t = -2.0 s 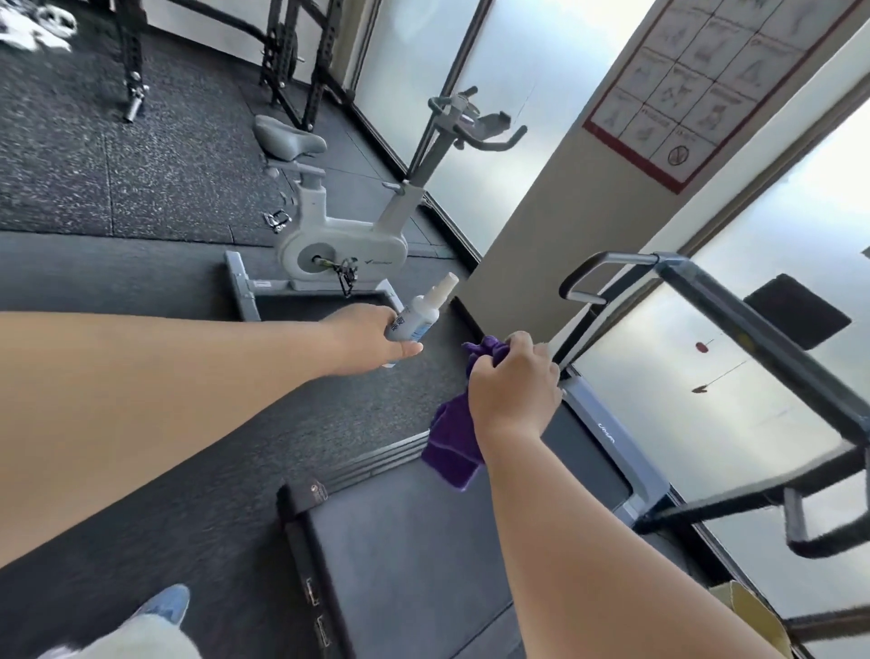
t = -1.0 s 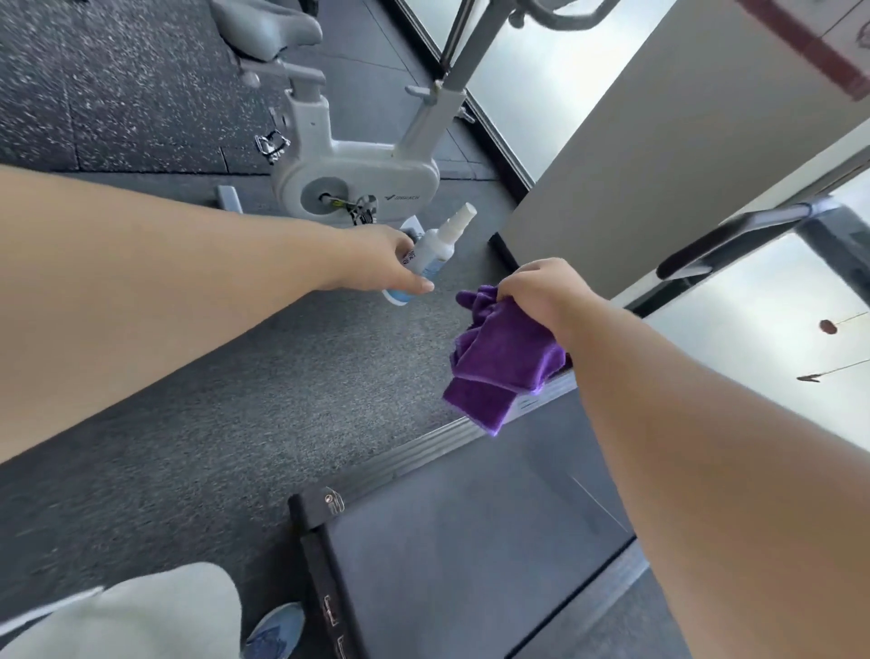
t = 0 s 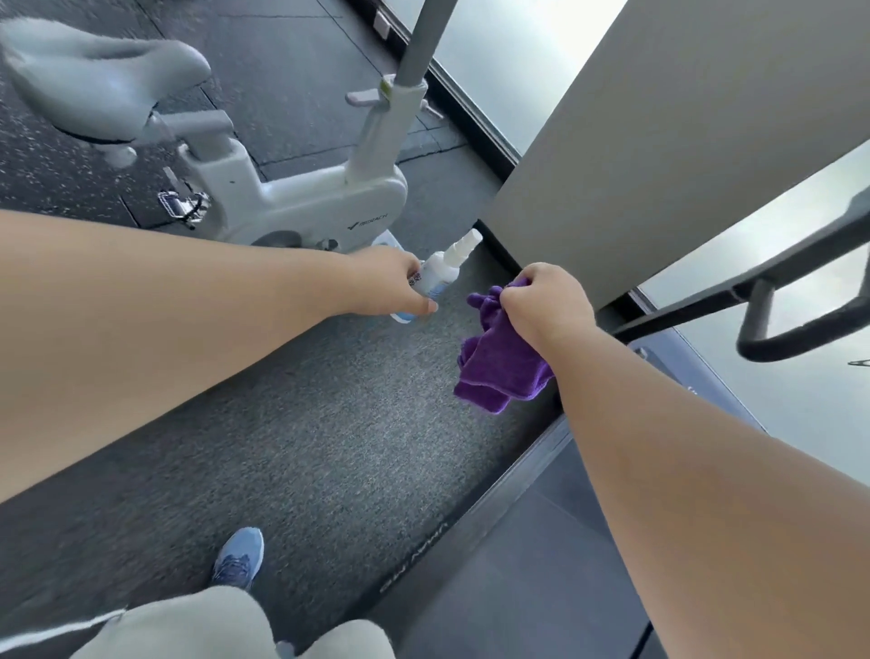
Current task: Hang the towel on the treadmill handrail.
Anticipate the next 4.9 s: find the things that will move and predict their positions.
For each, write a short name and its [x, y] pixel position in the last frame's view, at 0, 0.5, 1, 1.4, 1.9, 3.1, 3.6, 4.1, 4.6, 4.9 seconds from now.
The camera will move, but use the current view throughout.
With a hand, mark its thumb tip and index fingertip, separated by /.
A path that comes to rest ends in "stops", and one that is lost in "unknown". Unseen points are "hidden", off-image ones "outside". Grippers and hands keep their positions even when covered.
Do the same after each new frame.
purple towel: [500, 353] [567, 300] [685, 249] [718, 217] [769, 206] outside outside outside outside outside
small spray bottle: [436, 274] [530, 220] [680, 162] [721, 141] [781, 136] outside outside outside stops
left hand: [438, 307]/[415, 293] [520, 256]/[501, 245] [656, 197]/[632, 193] [698, 181]/[681, 176] [759, 173]/[738, 171] outside outside outside outside outside
right hand: [514, 291]/[509, 295] [584, 249]/[579, 252] [707, 197]/[701, 202] [742, 177]/[734, 180] [788, 173]/[783, 175] outside outside outside outside outside

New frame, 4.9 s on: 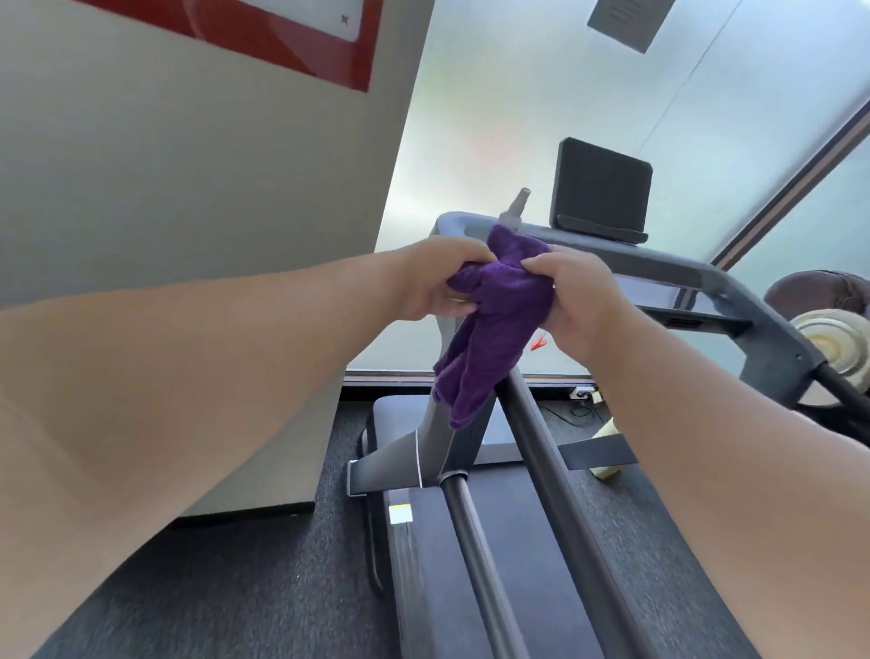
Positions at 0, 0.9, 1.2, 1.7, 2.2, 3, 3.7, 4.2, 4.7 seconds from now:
purple towel: [493, 319] [563, 326] [588, 324] [607, 340] [618, 312] [637, 318] [652, 321] [639, 333] [644, 349]
left hand: [493, 265]/[496, 268] [603, 262]/[584, 252] [614, 262]/[606, 250] [654, 201]/[643, 210] [591, 226]/[596, 217] [618, 167]/[618, 180] [630, 168]/[613, 169] [624, 192]/[653, 200] [616, 207]/[637, 222]
right hand: [524, 273]/[514, 258] [688, 223]/[658, 236] [734, 210]/[703, 222] [684, 277]/[661, 270] [754, 264]/[752, 244] [798, 280]/[777, 241] [852, 263]/[864, 279] [814, 277]/[840, 307] [815, 269]/[824, 299]

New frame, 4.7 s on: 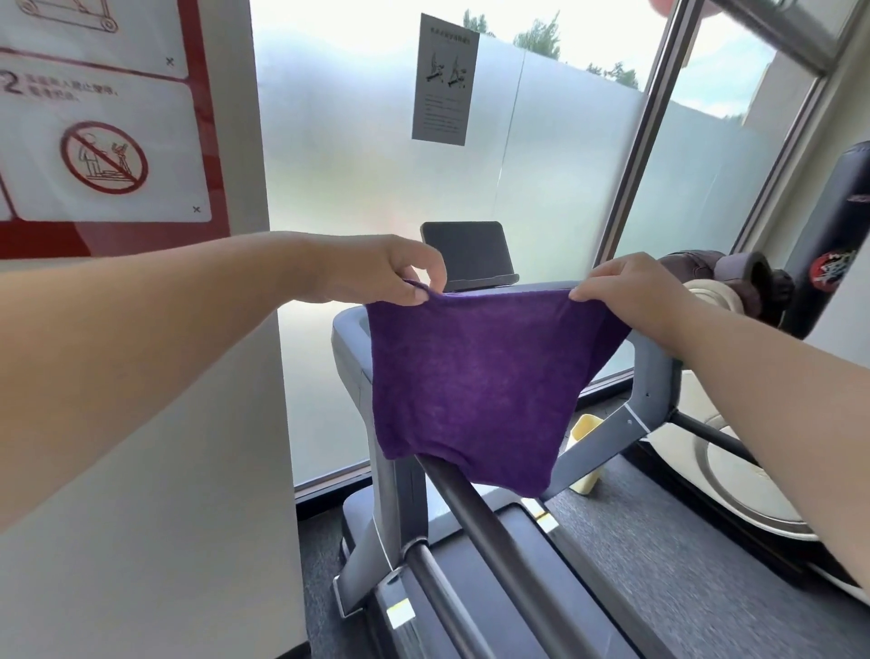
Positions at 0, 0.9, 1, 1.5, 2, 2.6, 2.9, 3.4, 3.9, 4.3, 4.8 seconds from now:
purple towel: [485, 383] [500, 370] [496, 372] [497, 353] [502, 354] [523, 392] [518, 379] outside outside [514, 543] [473, 549]
left hand: [419, 295]/[436, 302] [448, 271]/[444, 276] [454, 289]/[447, 295] [414, 244]/[381, 243] [402, 254]/[392, 255] [408, 293]/[408, 300] [408, 279]/[404, 278] outside outside [387, 491]/[403, 509] [419, 550]/[437, 583]
right hand: [571, 291]/[590, 307] [593, 318]/[633, 322] [604, 308]/[646, 313] [626, 281]/[641, 296] [623, 285]/[624, 298] [650, 331]/[641, 326] [643, 310]/[639, 310] [737, 622]/[720, 611] outside/[748, 647] [590, 472]/[579, 470] [501, 544]/[495, 563]

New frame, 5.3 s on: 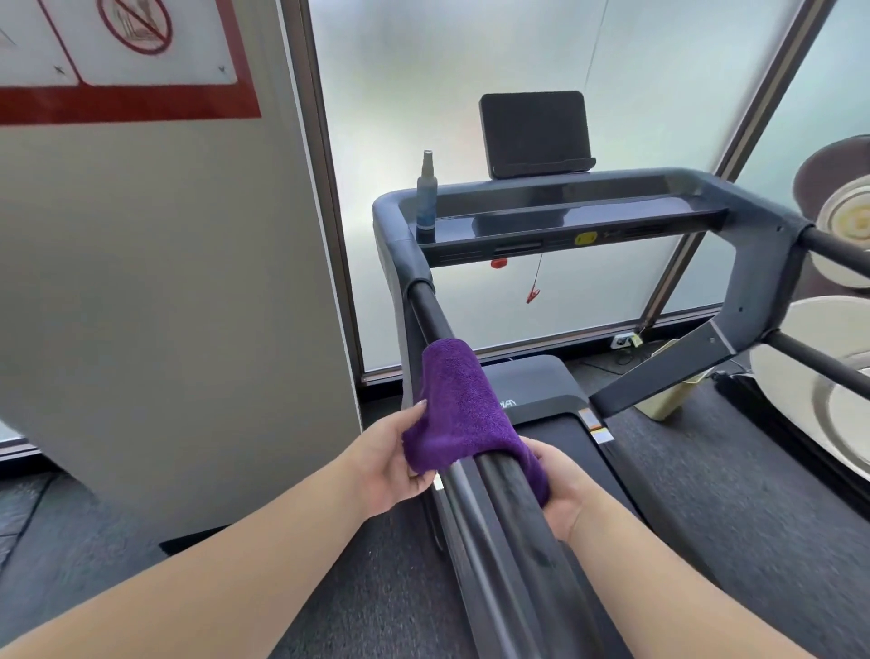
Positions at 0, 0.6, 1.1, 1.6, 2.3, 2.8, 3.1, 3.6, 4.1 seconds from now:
purple towel: [465, 412] [501, 390] [499, 382] [492, 402] [440, 395] [477, 269] [486, 235] [481, 202] [473, 204]
left hand: [432, 407]/[438, 419] [409, 413]/[409, 395] [398, 399]/[408, 382] [364, 376]/[407, 372] [417, 383]/[409, 358] [445, 257]/[445, 241] [457, 234]/[458, 222] [455, 203]/[440, 195] [454, 195]/[451, 207]
right hand: [496, 442]/[476, 461] [591, 324]/[596, 325] [578, 267]/[579, 262] [379, 365]/[387, 361] [447, 389]/[478, 406] [501, 254]/[512, 261] [509, 223]/[523, 229] [503, 201]/[502, 202] [500, 184]/[515, 209]

